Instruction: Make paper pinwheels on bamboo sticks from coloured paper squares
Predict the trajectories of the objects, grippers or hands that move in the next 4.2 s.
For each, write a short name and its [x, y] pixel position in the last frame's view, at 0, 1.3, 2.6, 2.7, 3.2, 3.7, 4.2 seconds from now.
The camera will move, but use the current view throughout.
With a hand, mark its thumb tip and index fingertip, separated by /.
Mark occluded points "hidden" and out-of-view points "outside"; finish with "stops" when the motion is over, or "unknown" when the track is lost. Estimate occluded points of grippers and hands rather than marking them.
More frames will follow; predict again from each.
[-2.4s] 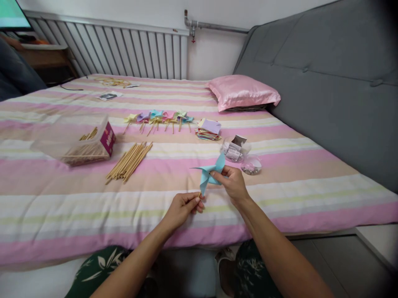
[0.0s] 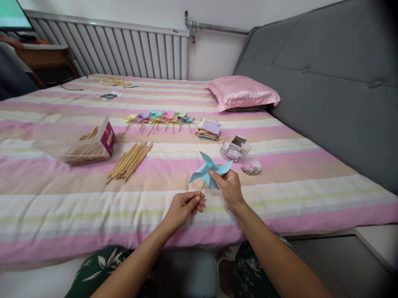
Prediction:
right hand: [210, 170]/[210, 172] [224, 162]/[223, 156] [216, 172]/[213, 165] [215, 172]/[212, 165] [212, 172]/[211, 173] stops

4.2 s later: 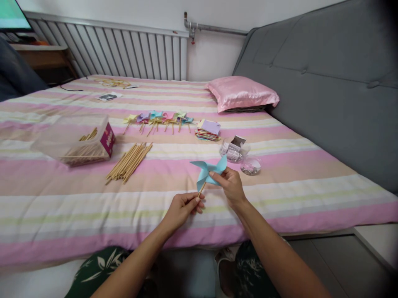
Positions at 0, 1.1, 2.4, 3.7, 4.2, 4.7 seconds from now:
light blue paper pinwheel on a bamboo stick: [209, 172] [186, 160] [176, 136] hidden hidden [137, 116]
left hand: [203, 198]/[206, 199] [192, 187]/[195, 186] [174, 189]/[175, 182] [176, 198]/[181, 188] unknown
right hand: [211, 172]/[210, 172] [214, 169]/[209, 172] [176, 168]/[179, 169] unknown

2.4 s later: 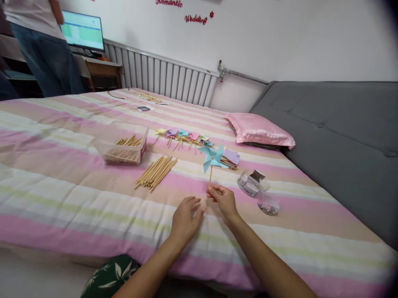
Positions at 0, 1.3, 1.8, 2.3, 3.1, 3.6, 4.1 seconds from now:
light blue paper pinwheel on a bamboo stick: [213, 158] hidden hidden [170, 130] stops
left hand: [202, 208]/[201, 200] [197, 216]/[200, 207] unknown

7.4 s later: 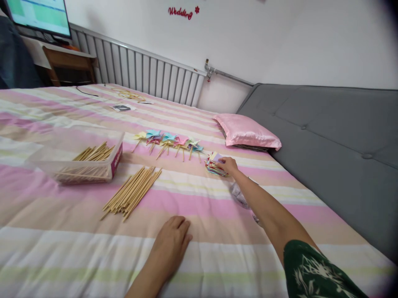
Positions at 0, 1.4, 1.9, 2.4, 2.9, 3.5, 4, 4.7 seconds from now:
lavender paper square: [219, 159] [231, 148] [220, 217] [215, 242] [212, 237] [215, 240] [211, 241] [210, 247]
left hand: [188, 233]/[191, 225] [188, 232]/[191, 224] [186, 239]/[188, 238] [196, 246]/[196, 226] [210, 250]/[209, 226] [206, 238]/[192, 216] [195, 222]/[192, 216] [207, 236]/[204, 231]
right hand: [216, 164]/[218, 161] [238, 146]/[239, 144] [232, 211]/[228, 203] [229, 234]/[227, 209] [207, 246]/[209, 217] [226, 230]/[229, 216] [220, 236]/[226, 216] [224, 240]/[227, 217]

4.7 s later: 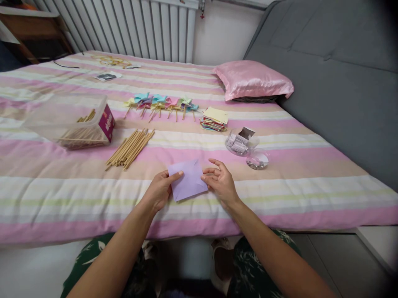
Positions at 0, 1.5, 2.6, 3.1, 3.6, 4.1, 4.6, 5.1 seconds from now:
lavender paper square: [188, 180] [187, 190] [191, 188] [191, 190] [190, 186] [192, 183] [197, 188] [196, 189]
left hand: [186, 173]/[186, 172] [190, 181]/[191, 184] [192, 183]/[193, 185] [194, 189]/[192, 187] [192, 185]/[190, 179] [195, 183]/[192, 180] [189, 177]/[191, 185] [197, 189]/[191, 194]
right hand: [202, 176]/[210, 161] [198, 193]/[199, 194] [196, 189]/[201, 192] [196, 190]/[200, 192] [195, 187]/[200, 170] [197, 182]/[199, 183] [200, 184]/[199, 181] [198, 187]/[198, 186]

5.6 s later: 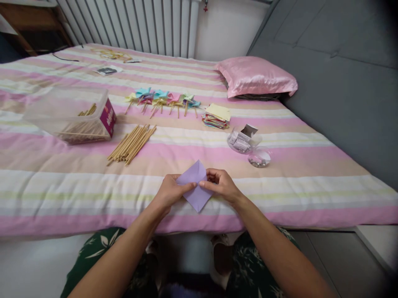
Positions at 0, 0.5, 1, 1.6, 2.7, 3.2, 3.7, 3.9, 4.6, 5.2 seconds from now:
lavender paper square: [197, 185] [197, 185] [197, 184] [187, 174] [191, 177] [192, 177] stops
left hand: [198, 184]/[194, 186] [197, 184]/[195, 184] [198, 184]/[195, 184] [187, 172]/[186, 171] [191, 175]/[190, 177] [193, 176]/[191, 179] [194, 177]/[192, 178] [194, 177]/[192, 179] [194, 177]/[192, 179] [195, 176]/[194, 177]
right hand: [200, 183]/[198, 180] [203, 178]/[200, 175] [203, 177]/[201, 174] [214, 171]/[213, 164] [197, 180]/[198, 182] [197, 178]/[200, 182] [197, 179]/[200, 183] [197, 178]/[201, 183] [197, 180]/[202, 182] [197, 180]/[199, 177]

